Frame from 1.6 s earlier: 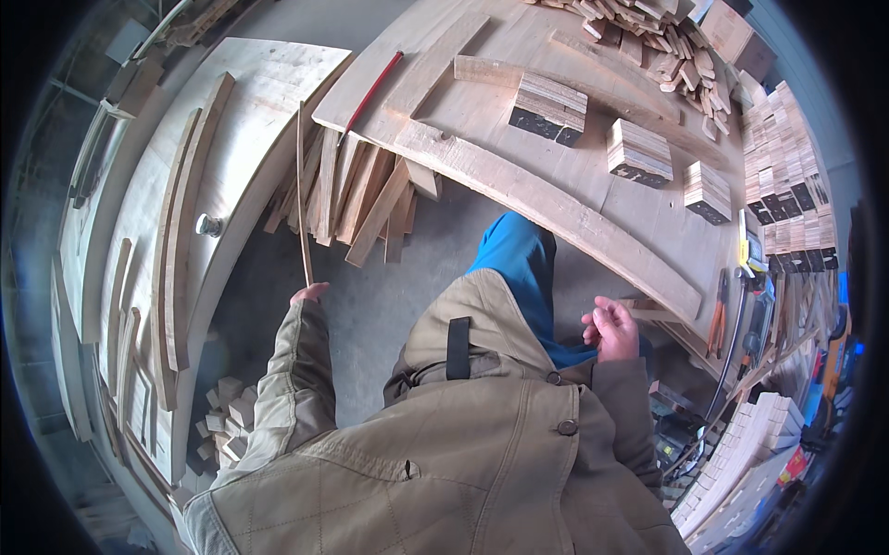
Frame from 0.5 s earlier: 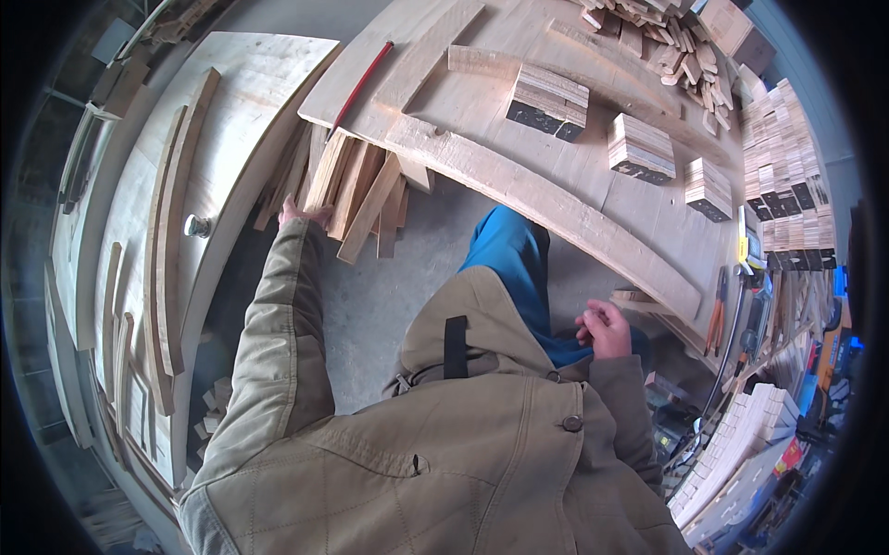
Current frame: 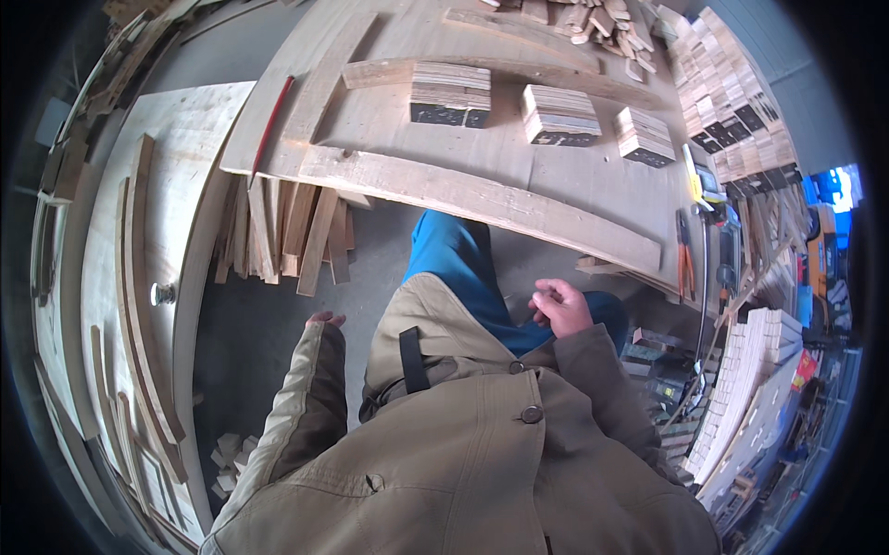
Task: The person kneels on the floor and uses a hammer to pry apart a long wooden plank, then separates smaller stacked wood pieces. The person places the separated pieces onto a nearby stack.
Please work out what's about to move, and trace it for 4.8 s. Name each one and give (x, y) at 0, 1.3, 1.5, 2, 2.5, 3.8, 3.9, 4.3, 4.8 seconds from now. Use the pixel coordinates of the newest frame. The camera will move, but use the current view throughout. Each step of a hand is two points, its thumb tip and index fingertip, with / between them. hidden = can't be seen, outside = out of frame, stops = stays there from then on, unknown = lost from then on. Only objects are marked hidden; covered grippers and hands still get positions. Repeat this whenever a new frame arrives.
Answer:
layered plywood block with black face: (645, 137) (645, 137) (645, 137) (645, 137) (641, 143) (631, 233) (626, 230) (619, 227) (616, 225)
left hand: (341, 317)/(327, 312) (436, 237)/(433, 213) (494, 210)/(492, 168) (607, 136)/(624, 86) (611, 144)/(620, 101) (579, 234)/(603, 175) (578, 236)/(592, 170) (575, 242)/(584, 184) (568, 239)/(579, 198)
right hand: (535, 295)/(535, 286) (549, 294)/(547, 288) (549, 287)/(546, 282) (576, 289)/(569, 286) stops

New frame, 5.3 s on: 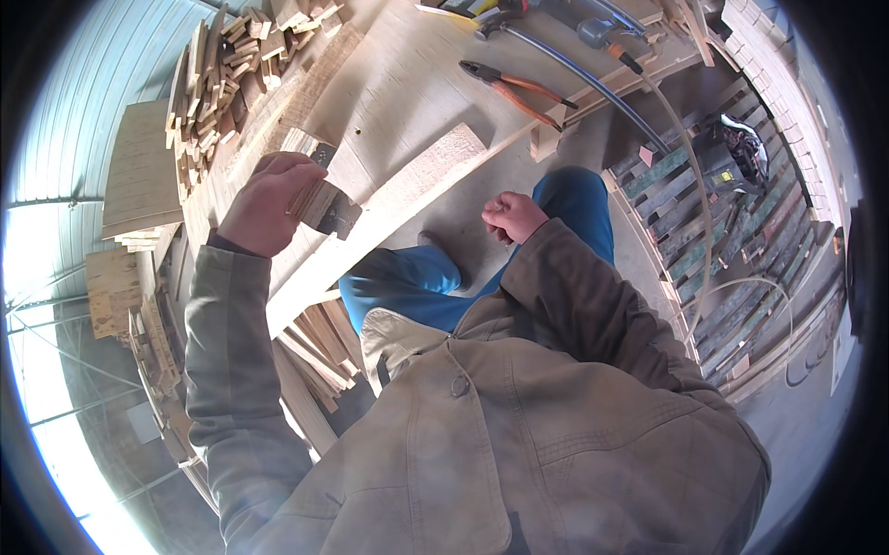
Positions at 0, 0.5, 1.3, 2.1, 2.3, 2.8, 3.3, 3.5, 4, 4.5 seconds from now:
layered plywood block with black face: (322, 205) (345, 178) (363, 160) (385, 159) (384, 159) (384, 158) (396, 159) (404, 158) (405, 158) hidden
orange-handled pliers: (508, 87) (508, 87) (508, 87) (513, 86) (518, 93) (549, 94) (511, 218) (507, 215) (500, 202) (500, 201)
left hand: (294, 204)/(319, 171) (319, 179)/(337, 141) (373, 195)/(336, 140) (401, 199)/(357, 137) (402, 198)/(357, 136) (404, 191)/(353, 135) (416, 195)/(364, 131) (424, 195)/(371, 132) (421, 193)/(376, 136) unknown
right hand: (484, 213)/(486, 214) (486, 212)/(488, 213) (483, 217)/(486, 212) (537, 121)/(535, 82) (543, 130)/(543, 91) (571, 127)/(567, 92) (515, 267)/(511, 258) (518, 265)/(513, 255) (521, 248)/(523, 236) (524, 244)/(527, 229)

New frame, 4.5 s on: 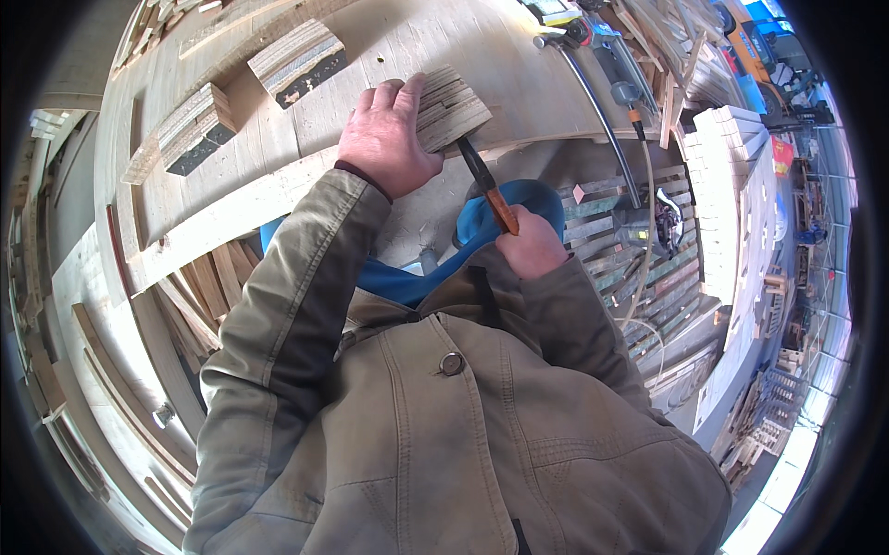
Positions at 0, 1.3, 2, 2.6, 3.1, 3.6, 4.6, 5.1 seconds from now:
orange-handled pliers: (490, 189) (486, 190) (482, 201) (471, 202) (478, 200) (491, 196) (462, 204) (458, 200)
right hand: (501, 237)/(502, 223) (489, 241)/(495, 238) (477, 262)/(479, 255) (465, 258)/(467, 250) (479, 259)/(479, 250) (499, 258)/(495, 236) (442, 260)/(447, 250) (447, 258)/(449, 245)

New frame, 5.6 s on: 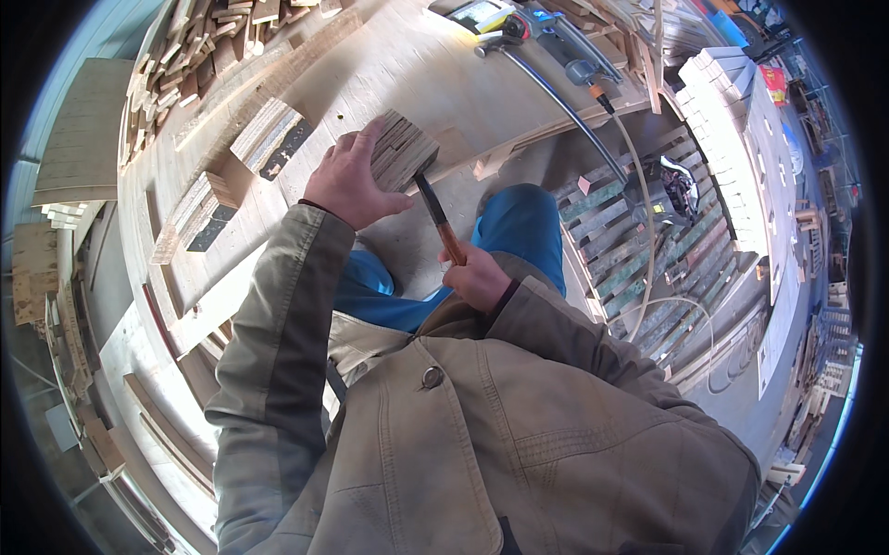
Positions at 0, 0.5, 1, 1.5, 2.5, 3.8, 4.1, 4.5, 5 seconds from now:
orange-handled pliers: (442, 223) (450, 210) (434, 207) (432, 205) (429, 203) (433, 192) (434, 192) (434, 192) (537, 216)
left hand: (402, 199)/(379, 121) (410, 195)/(374, 128) (413, 191)/(375, 128) (412, 193)/(374, 128) (411, 193)/(374, 128) (406, 197)/(362, 134) (406, 196)/(364, 134) (407, 197)/(366, 134) (380, 202)/(369, 130)
right hand: (443, 277)/(439, 259) (441, 261)/(438, 241) (409, 251)/(414, 235) (401, 247)/(403, 240) (395, 247)/(400, 231) (410, 251)/(417, 231) (412, 252)/(419, 231) (414, 254)/(420, 233) (520, 275)/(517, 251)

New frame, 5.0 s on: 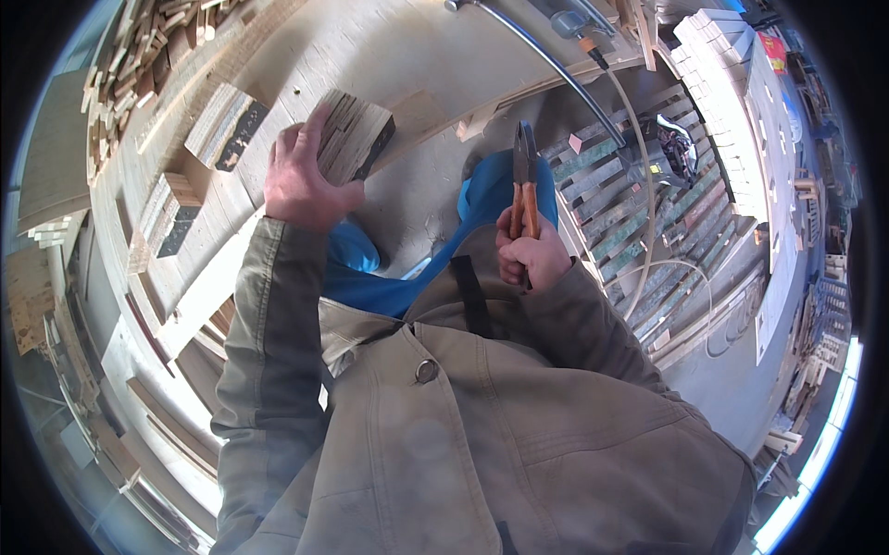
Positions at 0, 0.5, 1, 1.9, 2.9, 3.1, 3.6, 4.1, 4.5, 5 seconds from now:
layered plywood block with black face: (353, 136) (351, 134) (357, 130) (357, 131) (344, 141) (343, 138) (329, 97) outside hidden hidden
orange-handled pliers: (524, 185) (497, 197) (470, 208) (489, 195) (483, 192) (488, 192) (490, 189) (490, 193) (499, 194) (510, 195)
left hand: (346, 181)/(325, 104) (348, 182)/(322, 106) (353, 180)/(325, 104) (356, 184)/(326, 108) (355, 187)/(317, 116) (354, 183)/(317, 112) (337, 135)/(299, 68) outside unknown
right hand: (506, 252)/(502, 224) (489, 257)/(482, 235) (489, 256)/(476, 227) (498, 232)/(477, 212) (491, 232)/(469, 211) (494, 233)/(471, 211) (500, 233)/(475, 210) (504, 236)/(475, 214) (515, 239)/(484, 219) (531, 240)/(494, 225)

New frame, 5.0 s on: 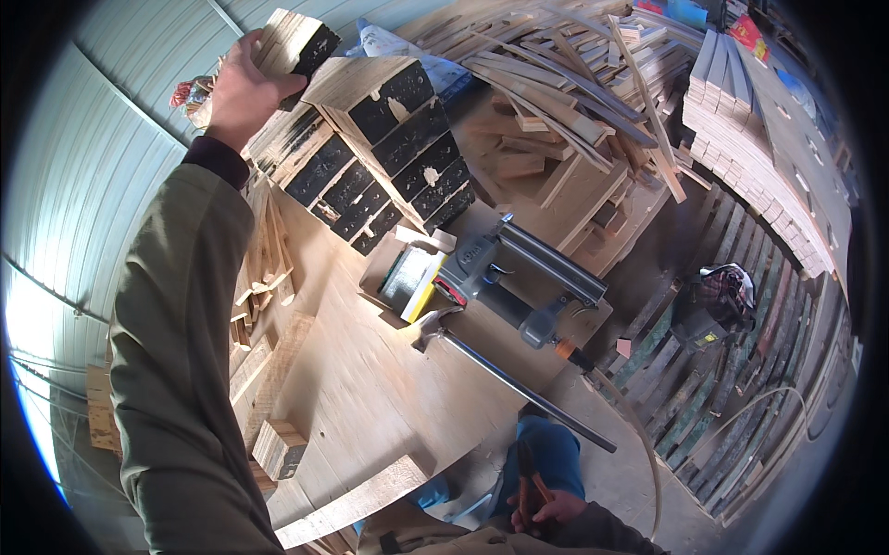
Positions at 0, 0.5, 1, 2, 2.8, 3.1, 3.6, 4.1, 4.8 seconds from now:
layered plywood block with black face: (293, 50) (312, 48) (316, 61) (310, 66) (305, 68) (305, 68) (305, 68) (305, 68) hidden
orange-handled pliers: (528, 477) (533, 478) (538, 475) (540, 469) (528, 465) (511, 464) (507, 466) (518, 464) (515, 469)
left hand: (299, 78)/(260, 37) (312, 68)/(281, 30) (309, 76)/(290, 55) (290, 70)/(273, 63) (200, 307)/(186, 268) (243, 464)/(221, 434) (306, 512)/(278, 490) (322, 516)/(296, 495) (298, 469)/(257, 438)
right hand: (540, 521)/(514, 504) (537, 520)/(513, 490) (544, 521)/(530, 475) (547, 514)/(520, 494) (534, 503)/(510, 489) (521, 503)/(494, 488) (514, 497)/(494, 483) (525, 492)/(508, 477) (521, 501)/(503, 482)

